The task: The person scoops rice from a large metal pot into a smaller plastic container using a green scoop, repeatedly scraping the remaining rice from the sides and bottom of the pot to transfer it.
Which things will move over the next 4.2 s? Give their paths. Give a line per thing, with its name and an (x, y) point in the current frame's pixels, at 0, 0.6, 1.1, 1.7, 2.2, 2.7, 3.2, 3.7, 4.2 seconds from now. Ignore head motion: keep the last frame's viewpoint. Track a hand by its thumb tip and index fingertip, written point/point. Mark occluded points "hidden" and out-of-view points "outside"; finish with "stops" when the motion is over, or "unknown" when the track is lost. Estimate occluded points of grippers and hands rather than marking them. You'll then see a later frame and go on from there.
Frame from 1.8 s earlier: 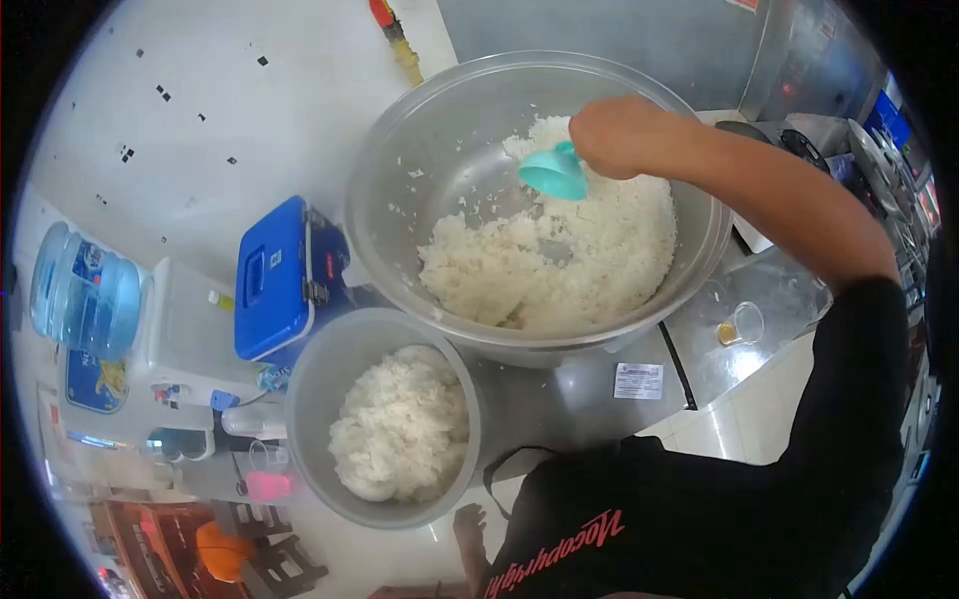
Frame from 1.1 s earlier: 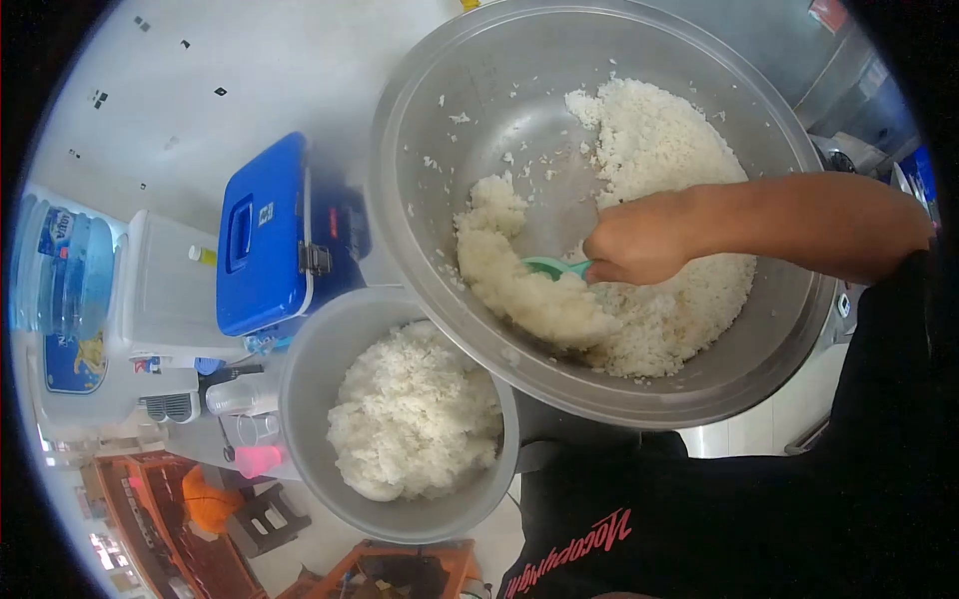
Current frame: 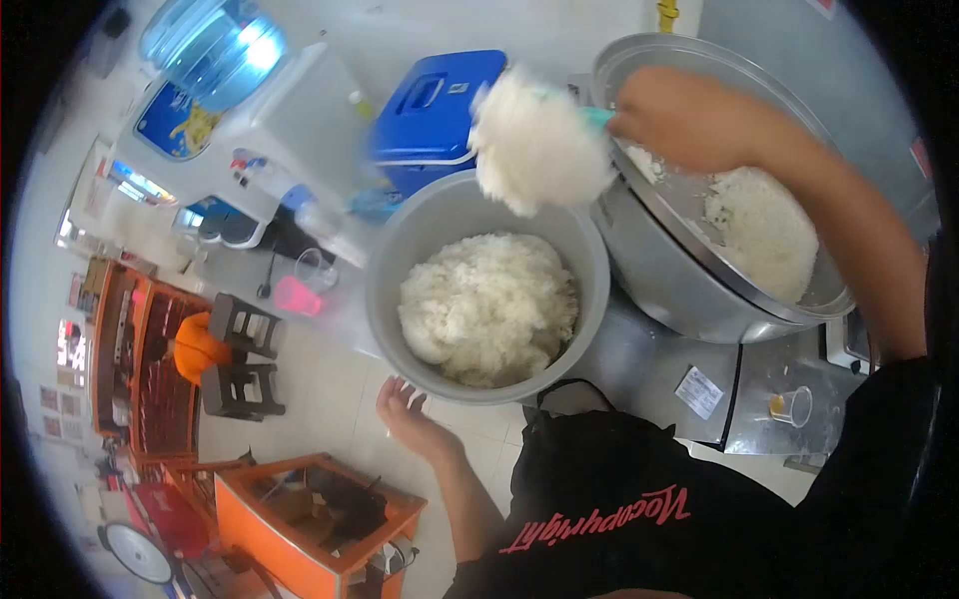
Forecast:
green plastic scoop: (587, 120) (698, 78) (650, 136) (654, 121) (647, 174) (698, 228) (729, 141) (534, 177) (510, 234)
left hand: (390, 398)/(392, 381) (383, 358)/(368, 348) (377, 359)/(362, 355) (381, 355)/(369, 347) (394, 349)/(378, 340) (388, 346)/(380, 341) (388, 347)/(376, 343) (402, 344)/(365, 349) (408, 338)/(367, 341)
right hand: (629, 143)/(641, 147) (754, 97)/(770, 104) (693, 151)/(692, 151) (704, 145)/(703, 139) (699, 183)/(697, 179) (734, 235)/(749, 243) (750, 162)/(762, 193) (589, 202)/(600, 205) (562, 264)/(560, 232)

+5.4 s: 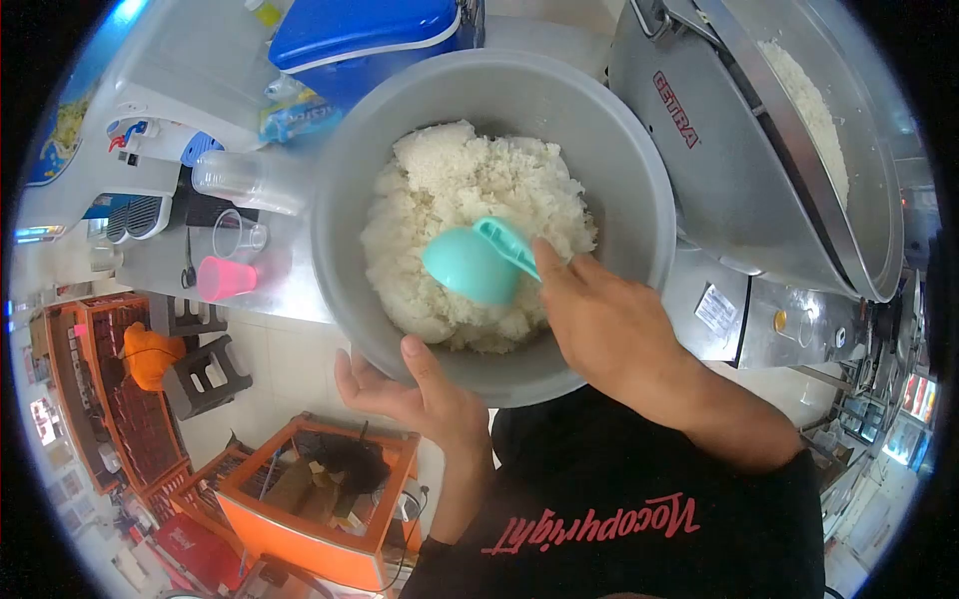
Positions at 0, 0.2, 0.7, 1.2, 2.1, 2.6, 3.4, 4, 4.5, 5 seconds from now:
green plastic scoop: (479, 261) (548, 154) (506, 201) (519, 210) (519, 169) hidden (855, 178) (837, 199) (828, 209) (803, 208)
right hand: (577, 294)/(560, 236) (635, 226)/(620, 166) (591, 226)/(588, 195) (604, 221)/(600, 204) (602, 192)/(612, 180) unknown

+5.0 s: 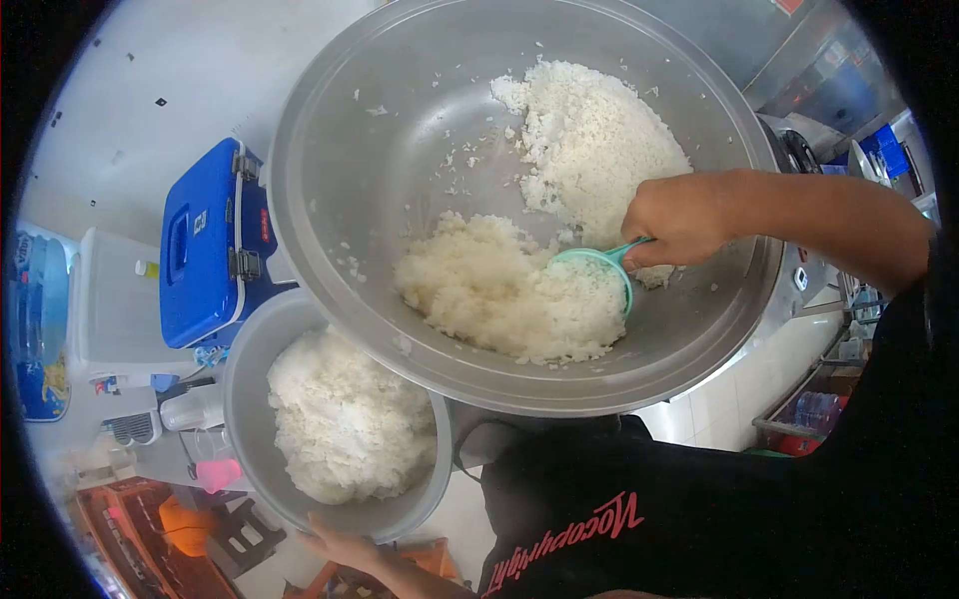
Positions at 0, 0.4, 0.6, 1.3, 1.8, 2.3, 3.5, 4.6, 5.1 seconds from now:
green plastic scoop: (599, 273) (561, 274) (563, 264) (410, 116) (181, 413) (547, 139) (501, 259) (486, 116) (274, 434)
right hand: (635, 267)/(661, 256) (595, 273)/(619, 258) (599, 263)/(624, 248) (534, 155)/(576, 183) (259, 408)/(236, 367) (608, 118)/(630, 114) (511, 257)/(537, 246) (512, 112)/(583, 147) (319, 428)/(320, 407)

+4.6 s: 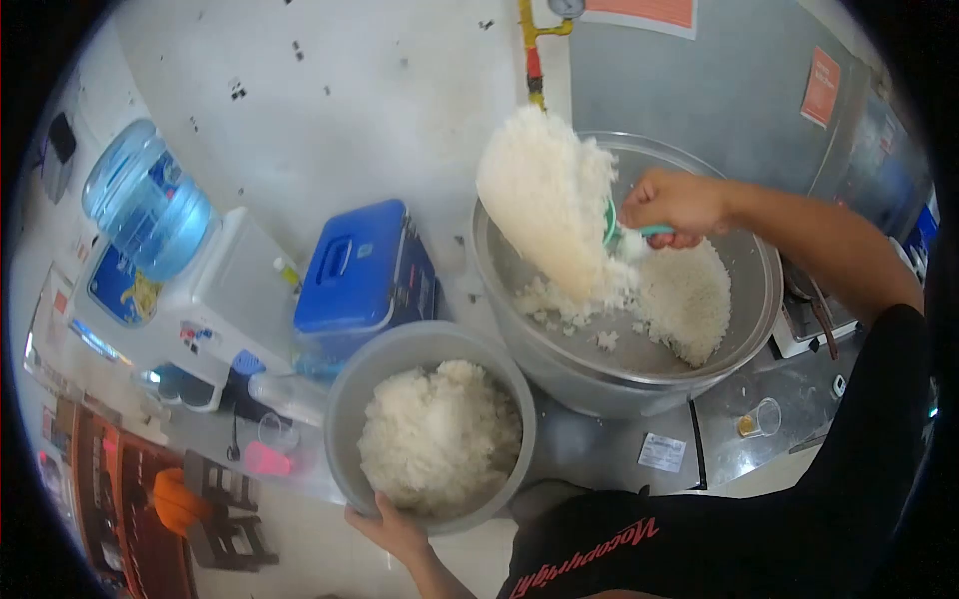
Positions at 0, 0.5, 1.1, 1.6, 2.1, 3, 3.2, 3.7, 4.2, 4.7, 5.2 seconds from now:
green plastic scoop: (608, 225) (411, 394) (382, 410) (404, 374) (444, 398) (688, 198) (676, 222) (680, 235) (653, 255) (628, 226) (644, 269)
left hand: (378, 494)/(354, 494) (363, 510)/(356, 496) (371, 512)/(356, 495) (366, 511)/(341, 493) (339, 407)/(337, 376) (361, 463)/(359, 459) (355, 468)/(345, 468) (366, 456)/(332, 437) stops
right hand: (620, 224)/(648, 243) (462, 388)/(468, 375) (406, 391)/(418, 386) (461, 382)/(471, 377) (515, 415)/(531, 407) (721, 232)/(719, 225) (713, 232)/(710, 225) (714, 233)/(713, 232) (689, 246)/(696, 248) (668, 220)/(671, 217) (664, 262)/(685, 261)

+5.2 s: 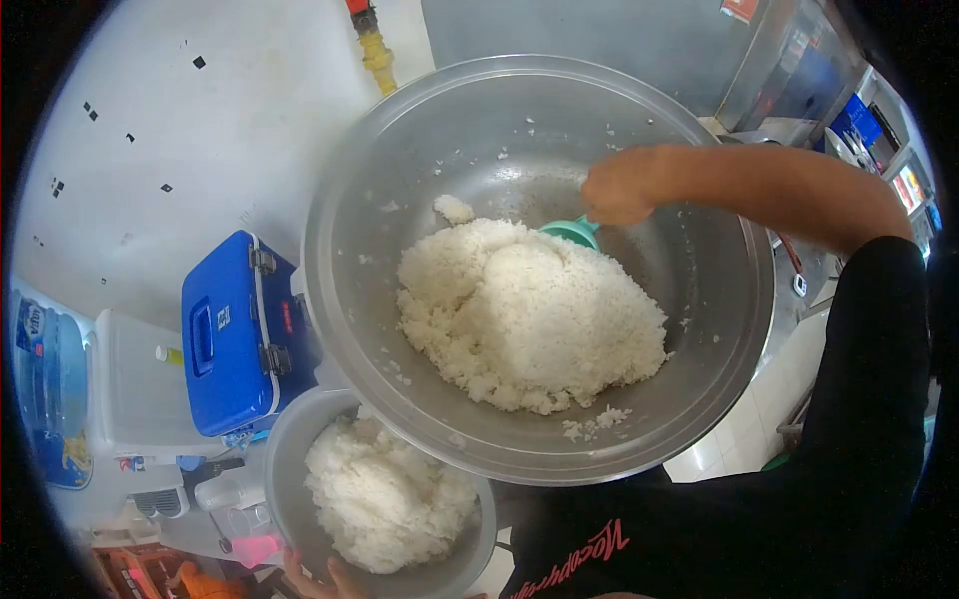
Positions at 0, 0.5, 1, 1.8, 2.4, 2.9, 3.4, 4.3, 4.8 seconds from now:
green plastic scoop: (571, 234) (541, 250) (543, 260) (566, 270) hidden hidden (538, 275) (422, 430) (305, 539)
left hand: (329, 556)/(291, 548) (328, 553)/(292, 548) (331, 560)/(298, 551) (326, 558)/(296, 551) (329, 558)/(297, 550) (327, 560)/(297, 551) (331, 562)/(298, 552) (300, 582)/(288, 559) (296, 592)/(288, 560)
right hand: (598, 220)/(624, 210) (560, 230)/(587, 226) (566, 255)/(588, 243) (581, 271)/(609, 257) (575, 274)/(599, 263) (577, 279)/(599, 271) (558, 268)/(590, 260) (389, 436)/(471, 414) (323, 530)/(316, 505)

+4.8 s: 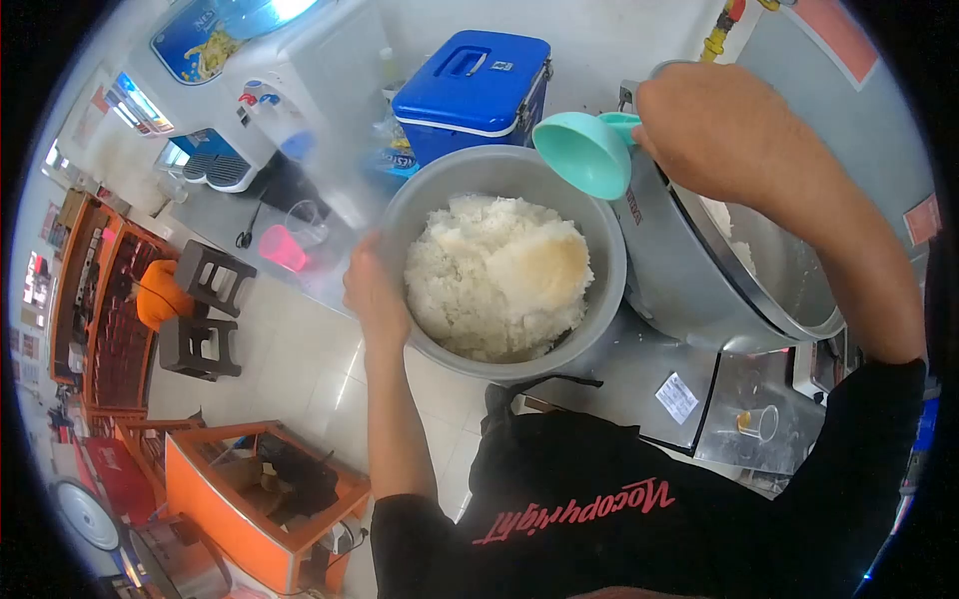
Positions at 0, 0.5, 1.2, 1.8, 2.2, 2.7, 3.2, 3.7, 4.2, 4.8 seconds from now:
green plastic scoop: (587, 151) (562, 241) (689, 109) (725, 206) (739, 226) (714, 221) (731, 216) (761, 147) (495, 206) (511, 190)
left hand: (366, 254)/(375, 235) (385, 249)/(378, 234) (391, 248)/(384, 234) (390, 246)/(389, 231) (397, 248)/(398, 235) (400, 246)/(400, 233) (402, 249)/(397, 237) (399, 253)/(384, 237) (376, 255)/(363, 235) (382, 254)/(370, 233)
right hand: (673, 134)/(676, 126) (601, 222)/(600, 212) (759, 99)/(767, 109) (759, 232)/(755, 234) (766, 234)/(775, 237) (726, 229)/(742, 238) (735, 218)/(749, 233) (791, 164)/(790, 186) (552, 219)/(551, 190) (549, 189)/(552, 184)

